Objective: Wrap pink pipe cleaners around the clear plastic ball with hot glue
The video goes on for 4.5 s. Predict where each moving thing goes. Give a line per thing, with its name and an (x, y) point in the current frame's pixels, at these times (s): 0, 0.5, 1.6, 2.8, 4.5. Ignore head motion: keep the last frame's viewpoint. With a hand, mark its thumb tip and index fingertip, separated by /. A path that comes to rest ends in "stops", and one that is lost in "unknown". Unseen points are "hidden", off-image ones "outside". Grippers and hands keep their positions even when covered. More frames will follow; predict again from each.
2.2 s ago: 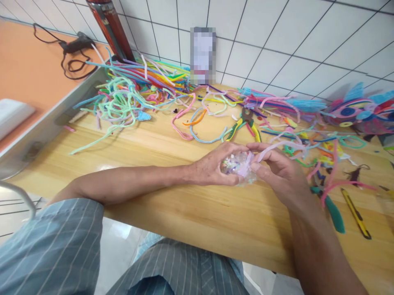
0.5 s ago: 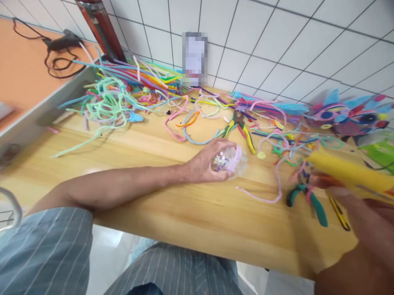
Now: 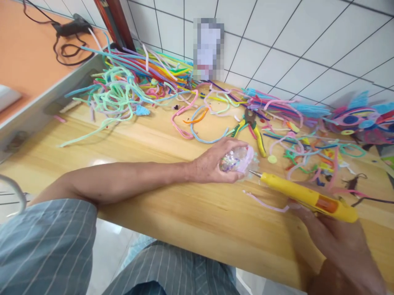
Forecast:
yellow hot glue gun: (309, 199) (302, 197) (302, 197) (307, 196) outside

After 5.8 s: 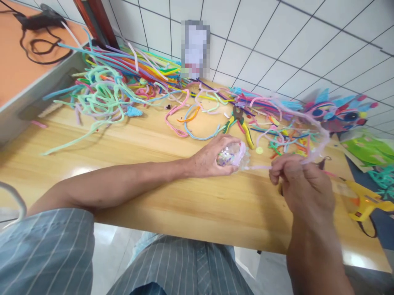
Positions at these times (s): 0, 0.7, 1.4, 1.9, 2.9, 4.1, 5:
pale pink pipe cleaner: (320, 147) (281, 143) (287, 139) (277, 135) (273, 143) (270, 144) (269, 144)
left hand: (234, 169)/(242, 144) (233, 169)/(242, 144) (232, 169)/(242, 144) (233, 169)/(243, 144) (237, 167)/(242, 146) (236, 168)/(243, 148) (241, 163)/(242, 147)
right hand: (284, 159)/(274, 172) (249, 160)/(252, 160) (243, 154)/(254, 152) (236, 152)/(247, 150) (242, 161)/(245, 160) (241, 156)/(245, 157) (242, 155)/(244, 157)

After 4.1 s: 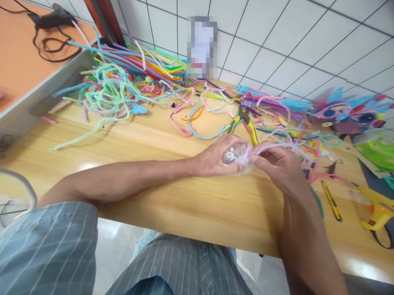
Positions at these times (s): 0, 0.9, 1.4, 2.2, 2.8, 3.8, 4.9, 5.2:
clear plastic ball with sequins: (238, 156) (237, 156) (237, 157) (237, 157) (238, 158) (239, 161) stops
left hand: (241, 169)/(249, 148) (246, 163)/(247, 147) (243, 163)/(247, 148) (241, 163)/(245, 147) (235, 165)/(245, 149) (234, 174)/(251, 149) (245, 177)/(254, 151) (242, 179)/(257, 153)
right hand: (246, 157)/(250, 157) (247, 156)/(249, 157) (245, 157)/(249, 157) (244, 156)/(249, 157) (244, 156)/(251, 153) (248, 154)/(246, 144) (251, 155)/(255, 158) (248, 157)/(253, 157)

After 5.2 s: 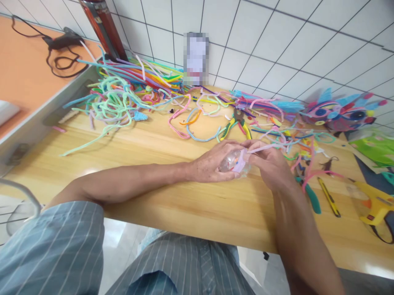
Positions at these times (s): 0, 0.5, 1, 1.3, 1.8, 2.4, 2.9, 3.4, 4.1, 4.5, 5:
pale pink pipe cleaner: (268, 147) (265, 144) (263, 144) (264, 144) (263, 145) (263, 144) (261, 145) (261, 145) (263, 141) (261, 139) (253, 140)
left hand: (237, 177)/(249, 152) (235, 181)/(249, 153) (245, 174)/(245, 147) (242, 169)/(239, 148) (242, 175)/(244, 152) (236, 179)/(246, 149) (236, 178)/(246, 149) (235, 179)/(247, 149) (232, 180)/(249, 149) (241, 171)/(243, 145) (240, 173)/(242, 150)
right hand: (242, 156)/(247, 156) (243, 155)/(247, 153) (240, 155)/(245, 152) (245, 152)/(244, 155) (244, 157)/(245, 160) (246, 154)/(245, 156) (244, 156)/(243, 158) (244, 154)/(243, 156) (242, 157)/(245, 148) (236, 156)/(241, 149) (240, 153)/(245, 156)

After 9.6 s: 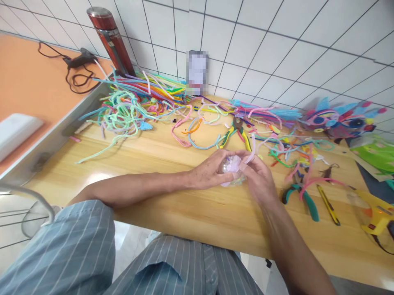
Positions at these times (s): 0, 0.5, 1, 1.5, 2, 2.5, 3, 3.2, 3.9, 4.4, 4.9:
pale pink pipe cleaner: (253, 152) (256, 154) (254, 155) (251, 155) (249, 154) (252, 154) (250, 161) (256, 162) (252, 159) (251, 160) (247, 160)
left hand: (238, 177)/(239, 156) (238, 179)/(239, 159) (238, 181)/(240, 159) (238, 184)/(241, 161) (237, 183)/(240, 160) (240, 182)/(241, 153) (242, 183)/(242, 163) (242, 185)/(244, 164) (238, 185)/(239, 160) (235, 187)/(241, 159) (241, 181)/(241, 155)
right hand: (237, 163)/(238, 161) (243, 164)/(241, 161) (241, 165)/(240, 162) (239, 165)/(242, 167) (238, 164)/(239, 162) (237, 166)/(238, 160) (244, 172)/(242, 168) (244, 175)/(245, 173) (242, 165)/(241, 161) (243, 164)/(241, 160) (238, 167)/(240, 164)

